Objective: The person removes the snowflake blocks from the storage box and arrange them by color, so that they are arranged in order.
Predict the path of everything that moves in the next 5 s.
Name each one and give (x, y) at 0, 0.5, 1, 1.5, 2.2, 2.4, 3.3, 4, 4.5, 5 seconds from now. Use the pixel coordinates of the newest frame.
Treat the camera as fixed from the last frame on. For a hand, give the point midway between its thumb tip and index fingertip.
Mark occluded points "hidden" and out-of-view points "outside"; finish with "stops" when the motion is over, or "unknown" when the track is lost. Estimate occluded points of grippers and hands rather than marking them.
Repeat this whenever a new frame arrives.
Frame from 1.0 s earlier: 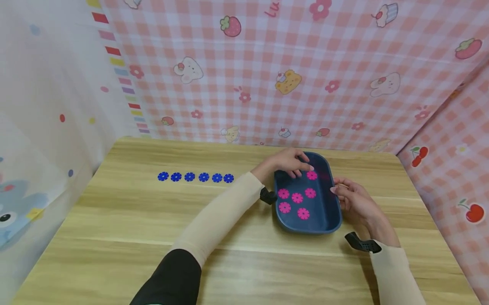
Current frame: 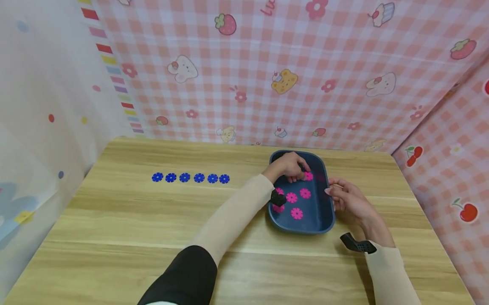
pink snowflake block: (308, 176) (307, 178) (309, 184) (315, 181) (304, 173) (298, 173) (259, 175) (232, 180) (225, 189) (222, 192)
left hand: (304, 174) (303, 177) (304, 180) (309, 177) (297, 171) (292, 171) (255, 172) (229, 178) (222, 186) (220, 189)

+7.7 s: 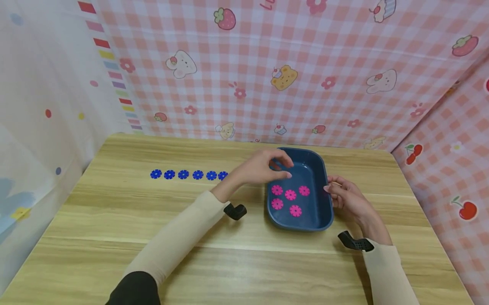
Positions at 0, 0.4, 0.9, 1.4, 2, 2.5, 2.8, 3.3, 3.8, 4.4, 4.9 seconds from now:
pink snowflake block: (277, 190) (277, 190) (277, 190) (277, 190) (285, 184) (293, 173) (289, 174) (269, 171) (240, 169) (212, 172) (202, 185)
left hand: (288, 171) (288, 179) (280, 187) (274, 186) (282, 181) (289, 169) (284, 169) (266, 166) (237, 164) (210, 169) (201, 181)

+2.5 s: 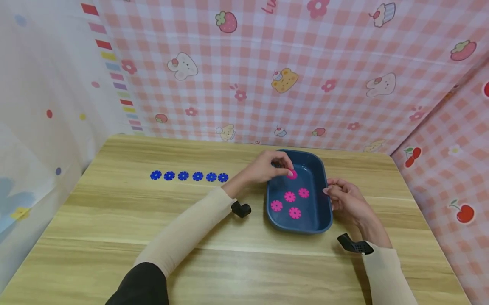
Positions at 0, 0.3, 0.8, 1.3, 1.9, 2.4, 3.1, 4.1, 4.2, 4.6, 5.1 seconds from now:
pink snowflake block: (293, 175) (289, 176) (269, 173) (240, 170) (212, 173) (202, 187) (209, 191) stops
left hand: (289, 171) (284, 171) (266, 168) (237, 166) (211, 170) (201, 182) (208, 187) (226, 176) (233, 174) (256, 171) (285, 181)

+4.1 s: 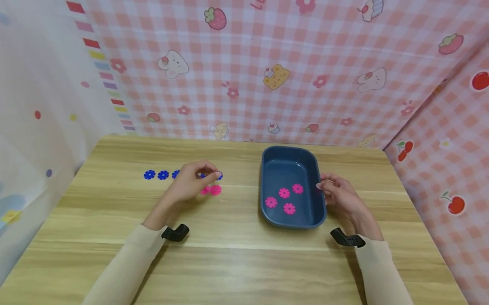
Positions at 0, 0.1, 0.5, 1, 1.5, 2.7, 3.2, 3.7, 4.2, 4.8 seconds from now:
pink snowflake block: (284, 193) (284, 193) (284, 193) (284, 193) (284, 193) (288, 189) (294, 175) (288, 169) (269, 174) (241, 173)
left hand: (220, 174) (227, 172) (249, 169) (279, 178) (291, 188) (284, 187) (289, 175) (283, 168) (266, 172) (239, 170)

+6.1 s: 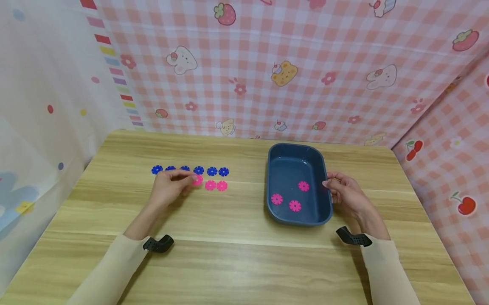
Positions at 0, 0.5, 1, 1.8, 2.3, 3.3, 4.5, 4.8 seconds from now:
left hand: (197, 175) (197, 180) (197, 178) (214, 170) (231, 164) (273, 163) (279, 196) (276, 195)

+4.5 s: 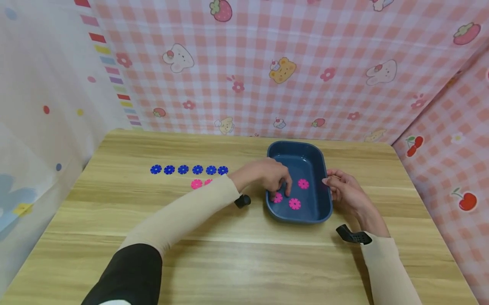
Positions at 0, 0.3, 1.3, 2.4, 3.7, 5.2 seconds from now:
pink snowflake block: (277, 197) (277, 197) (286, 185) (268, 166) (201, 172) (185, 183)
left hand: (278, 194) (275, 193) (287, 179) (262, 164) (200, 172) (183, 177)

